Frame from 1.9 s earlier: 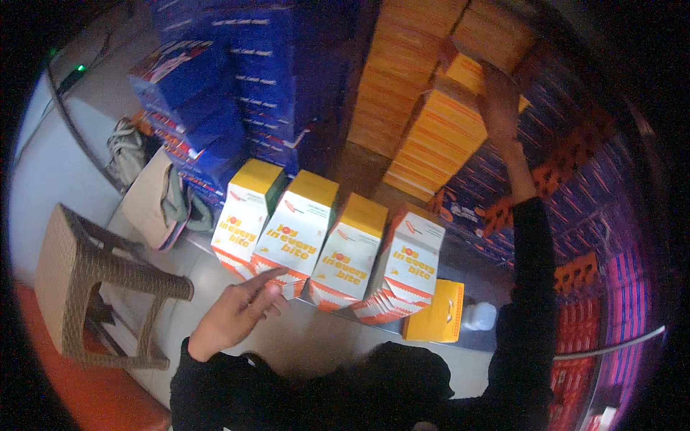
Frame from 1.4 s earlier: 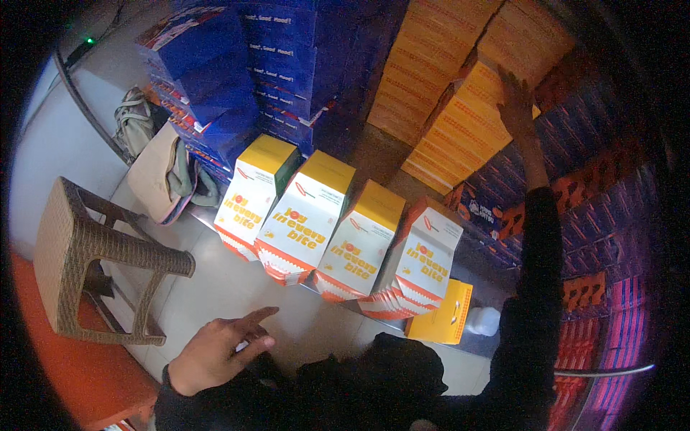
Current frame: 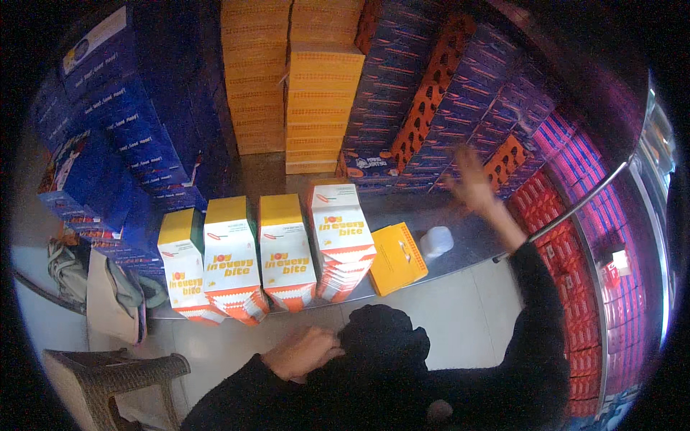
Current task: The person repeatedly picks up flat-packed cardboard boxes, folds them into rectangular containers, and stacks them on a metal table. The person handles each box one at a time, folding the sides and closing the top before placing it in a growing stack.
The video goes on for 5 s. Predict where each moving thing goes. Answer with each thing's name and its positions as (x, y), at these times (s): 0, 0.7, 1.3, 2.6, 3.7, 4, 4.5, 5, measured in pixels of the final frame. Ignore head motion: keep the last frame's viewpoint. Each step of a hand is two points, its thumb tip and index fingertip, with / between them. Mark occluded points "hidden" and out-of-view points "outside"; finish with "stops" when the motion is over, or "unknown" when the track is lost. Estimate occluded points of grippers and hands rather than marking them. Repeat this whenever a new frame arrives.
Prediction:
yellow and white printed cardboard box: (397, 259) (392, 265) (415, 244) (271, 249) (303, 302) (290, 264) (280, 267) (308, 275)
left hand: (345, 361)/(339, 342) (343, 354)/(326, 344) (339, 328)/(333, 308) (277, 300)/(265, 253) (303, 327)/(286, 259) (186, 272)/(230, 252) (220, 266)/(208, 244) (218, 283)/(220, 257)
right hand: (450, 183)/(450, 153) (415, 295)/(398, 281) (454, 262)/(448, 249) (310, 281)/(328, 228) (304, 273)/(282, 223) (323, 223)/(315, 190) (321, 223)/(315, 164) (368, 215)/(341, 192)

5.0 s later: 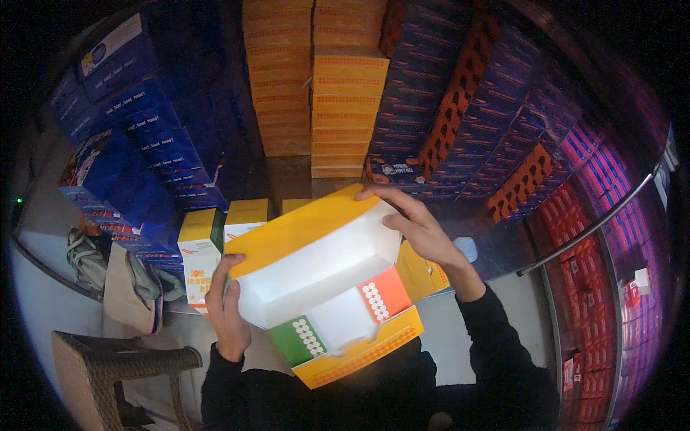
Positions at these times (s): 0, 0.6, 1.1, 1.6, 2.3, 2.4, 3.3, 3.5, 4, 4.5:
yellow and white printed cardboard box: (323, 282) (338, 298) (311, 245) (313, 226) (337, 265) (335, 271) (346, 277) (348, 274) (334, 284) (312, 262)
left hand: (232, 284)/(236, 259) (255, 282)/(262, 253) (306, 288)/(251, 247) (282, 291)/(241, 241) (280, 266)/(255, 246) (281, 268)/(257, 247) (294, 280)/(286, 252) (303, 289)/(293, 256) (300, 294)/(291, 262) (232, 281)/(262, 232)
right hand: (388, 224)/(361, 199) (406, 238)/(384, 212) (373, 227)/(406, 167) (368, 247)/(376, 199) (370, 230)/(374, 213) (367, 232)/(371, 215) (378, 227)/(376, 221) (377, 226)/(378, 224) (375, 238)/(369, 201) (339, 299)/(321, 230)

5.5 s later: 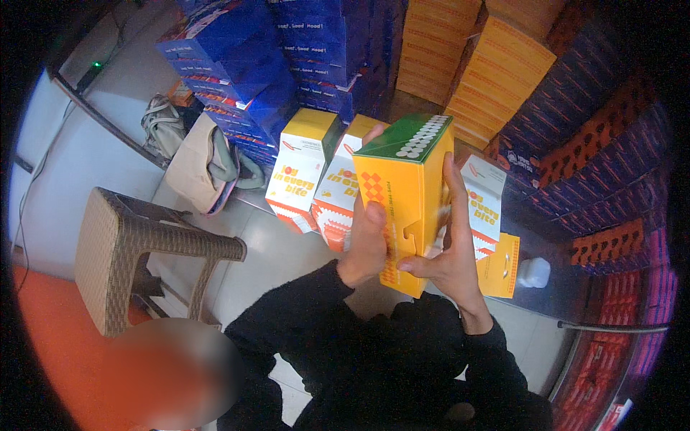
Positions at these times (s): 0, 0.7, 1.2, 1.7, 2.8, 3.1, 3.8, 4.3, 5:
yellow and white printed cardboard box: (404, 199) (429, 208) (399, 224) (429, 221) (517, 22) (534, 27) stops
yellow and white printed cardboard box: (497, 266) (497, 266) (497, 266) (497, 266) (497, 266) (497, 266) (498, 266) (498, 207) (440, 202)
left hand: (414, 229)/(405, 161) (382, 176)/(391, 161) (339, 171)/(355, 196) (372, 184)/(382, 202) (372, 214)/(389, 214) (386, 238)/(395, 237) (408, 250)/(402, 259) (438, 187)/(449, 186) (403, 170)/(417, 168)
right hand: (389, 261)/(445, 159) (398, 280)/(424, 213) (382, 302)/(398, 232) (411, 273)/(449, 205) (531, 33)/(524, 8) (539, 68)/(535, 37) (506, 295)/(504, 280) (486, 275)/(490, 249) (467, 217)/(486, 184)

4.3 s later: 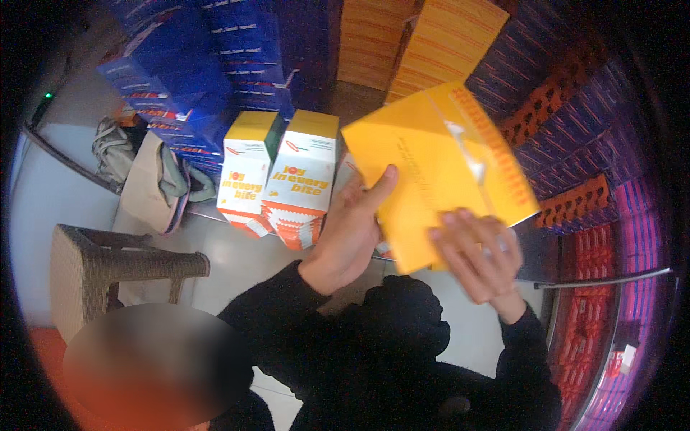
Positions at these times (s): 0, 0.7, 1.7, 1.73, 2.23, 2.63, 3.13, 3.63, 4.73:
yellow and white printed cardboard box: (440, 178) (380, 188) (383, 212) (385, 217) (405, 192) (375, 193) (397, 219) (397, 217) (404, 171)
left hand: (382, 169)/(395, 167) (345, 158)/(361, 154) (377, 192)/(372, 161) (387, 203)/(383, 166) (284, 145)/(330, 134) (313, 153)/(284, 107) (308, 176)/(337, 165) (318, 168)/(324, 138) (337, 187)/(313, 145)
right hand: (447, 251)/(446, 223) (418, 195)/(433, 160) (413, 198)/(436, 149) (409, 201)/(429, 147) (463, 142)/(463, 103) (452, 160)/(454, 109) (473, 187)/(459, 159) (472, 182)/(461, 155) (453, 175)/(456, 159)

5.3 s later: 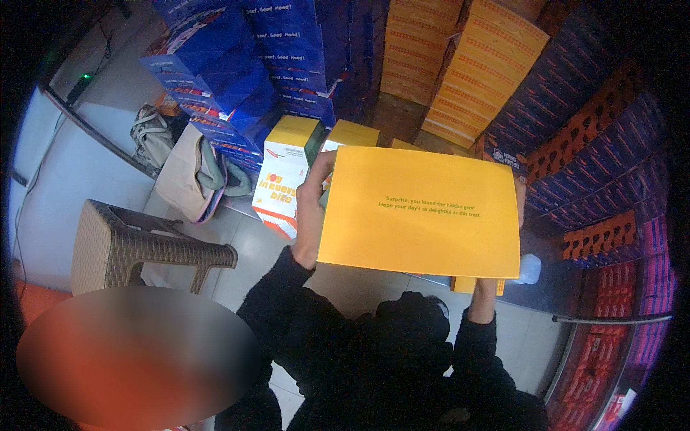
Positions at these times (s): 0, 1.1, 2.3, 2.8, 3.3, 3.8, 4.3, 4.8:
yellow and white printed cardboard box: (422, 213) (425, 234) (366, 211) (404, 206) (403, 216) (394, 232) (411, 229) (457, 115)
left hand: (360, 183)/(348, 159) (379, 218)/(387, 190) (351, 198)/(362, 137) (370, 175)/(358, 135) (359, 169)/(375, 195) (336, 169)/(359, 193) (360, 186)/(369, 209) (360, 200)/(380, 210)
right hand: (479, 198)/(484, 182) (486, 200)/(485, 189) (355, 295)/(421, 163) (377, 267)/(417, 192) (391, 274)/(417, 210) (377, 294)/(400, 229) (389, 287)/(460, 201) (492, 161)/(475, 138)

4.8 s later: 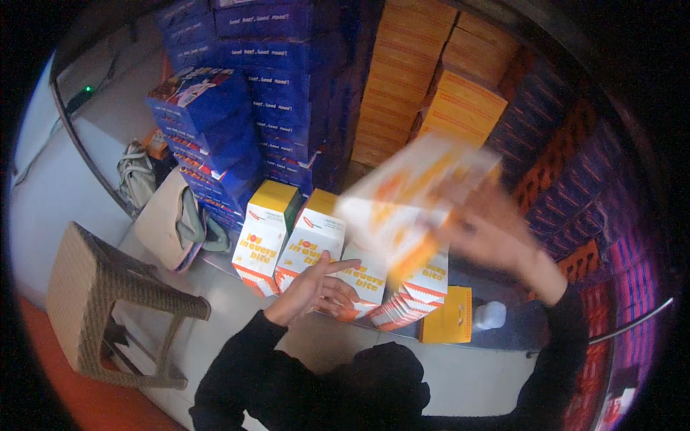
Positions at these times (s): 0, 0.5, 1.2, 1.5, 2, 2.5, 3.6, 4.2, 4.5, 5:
yellow and white printed cardboard box: (418, 205) (467, 71) (471, 77) (474, 81) (479, 88) (479, 88) (479, 88) hidden hidden hidden
yellow and white printed cardboard box: (448, 317) (448, 317) (448, 317) (449, 316) (498, 288) (363, 288) (349, 313) (369, 301) (355, 300) (354, 305)
left hand: (335, 263)/(352, 272) (327, 374)/(328, 366) (361, 316)/(365, 330) (378, 299)/(387, 310) (406, 308)/(420, 299) (336, 250)/(339, 238) (355, 291)/(366, 261) (322, 228)/(336, 215) (341, 247)/(331, 199) (306, 225)/(326, 206)
right hand: (450, 225)/(435, 208) (489, 76)/(489, 50) (475, 269)/(481, 240) (436, 342)/(441, 323) (505, 325)/(506, 305) (416, 279)/(414, 260) (399, 279)/(428, 236) (443, 257)/(452, 220) (441, 262)/(446, 218) (460, 264)/(454, 234)

